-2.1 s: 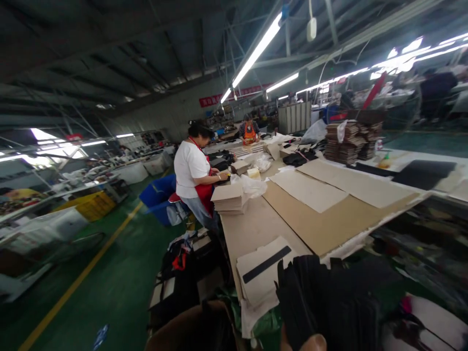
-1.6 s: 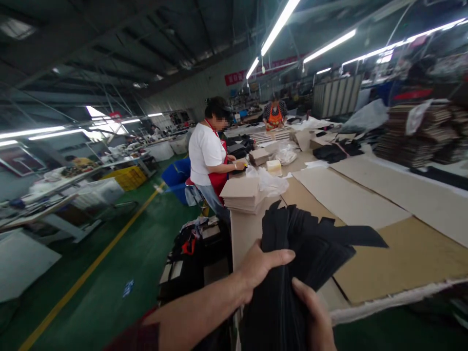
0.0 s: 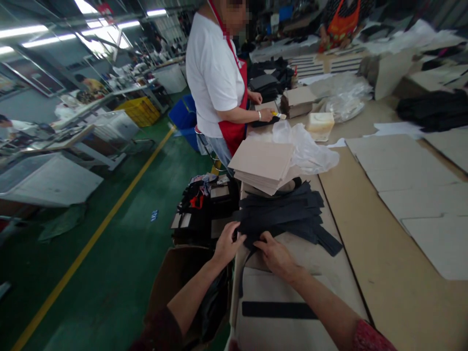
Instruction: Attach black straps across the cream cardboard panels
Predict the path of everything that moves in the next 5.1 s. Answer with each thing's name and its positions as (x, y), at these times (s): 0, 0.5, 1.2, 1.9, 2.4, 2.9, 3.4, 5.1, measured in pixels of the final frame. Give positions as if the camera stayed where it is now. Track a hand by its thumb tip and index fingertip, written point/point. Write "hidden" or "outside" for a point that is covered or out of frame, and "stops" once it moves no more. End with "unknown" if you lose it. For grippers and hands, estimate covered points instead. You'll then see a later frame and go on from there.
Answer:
single black strap: hidden (297, 230) (350, 260) hidden hidden hidden hidden hidden
left hand: (242, 234)/(241, 223) (254, 236)/(245, 218) (265, 242)/(254, 216) (256, 232)/(257, 219) (234, 233)/(230, 216) (238, 225)/(238, 209) (232, 225)/(233, 216) (235, 286)/(236, 259)
right hand: (264, 253)/(253, 247) (294, 228)/(290, 230) (339, 257)/(337, 256) (279, 222)/(276, 217) (302, 238)/(306, 237) (269, 228)/(270, 222) (265, 219)/(267, 207) (224, 252)/(224, 244)

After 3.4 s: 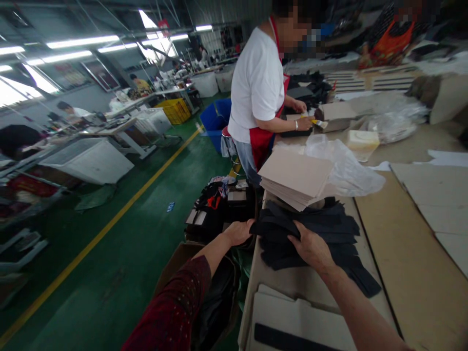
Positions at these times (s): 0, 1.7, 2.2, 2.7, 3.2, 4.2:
small bunch of black straps: hidden (251, 244) (223, 225) (254, 236) (227, 238) (224, 251)
left hand: (252, 233)/(253, 224) (259, 304)/(259, 273) (226, 230)/(228, 227) (252, 241)/(255, 234) (216, 244)/(219, 240) (235, 259)/(233, 260)
right hand: (292, 235)/(294, 222) (248, 263)/(247, 253) (274, 251)/(273, 235) (292, 245)/(291, 223) (291, 247)/(291, 223) (342, 217)/(335, 219)

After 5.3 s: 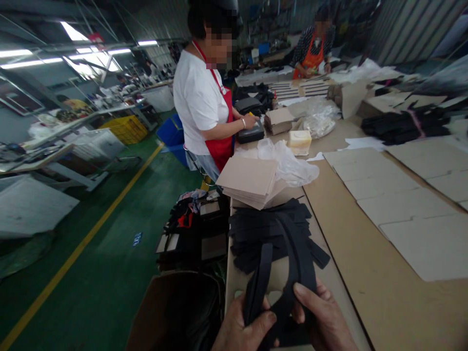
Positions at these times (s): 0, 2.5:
small bunch of black straps: (271, 283) outside
left hand: (276, 312)/(269, 317) outside/(464, 320)
right hand: (295, 287)/(295, 296) outside

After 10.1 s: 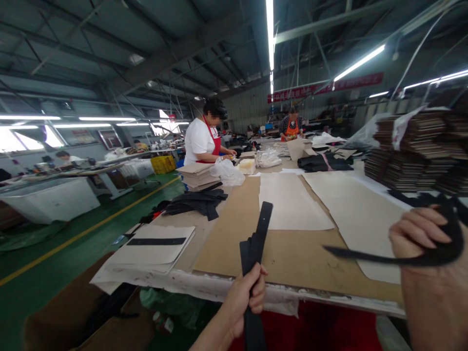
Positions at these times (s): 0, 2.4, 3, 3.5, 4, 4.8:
small bunch of black straps: (252, 268) (230, 230) (256, 230) (246, 242) (237, 274) (250, 276)
cream cardboard panel: (295, 218) (295, 218) (291, 219) (292, 229) (284, 253) (284, 250)
left hand: (262, 263)/(265, 274) (246, 228)/(244, 237) (267, 227)/(269, 226) (257, 246)/(263, 242) (238, 283)/(250, 269) (265, 270)/(269, 286)
right hand: (427, 209)/(436, 218) (307, 219)/(306, 213) (320, 216)/(325, 225) (329, 233)/(325, 234) (331, 262)/(326, 262) (277, 262)/(274, 261)

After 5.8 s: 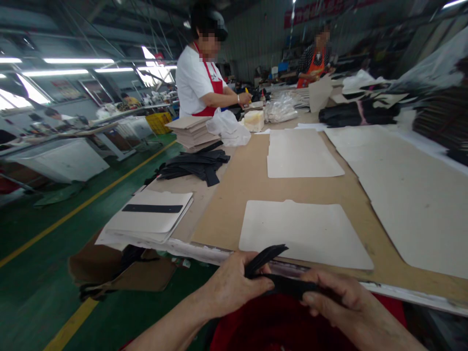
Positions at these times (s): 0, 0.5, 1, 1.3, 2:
small bunch of black straps: (257, 263) (232, 253) (236, 207) (240, 211) (240, 211)
black strap with punched holes: (287, 286) (291, 267) (289, 223) stops
left hand: (272, 287)/(265, 285) (246, 277)/(246, 282) (249, 218)/(244, 218) stops
right hand: (304, 293)/(301, 301) (350, 255)/(346, 260) (338, 225)/(343, 222) stops

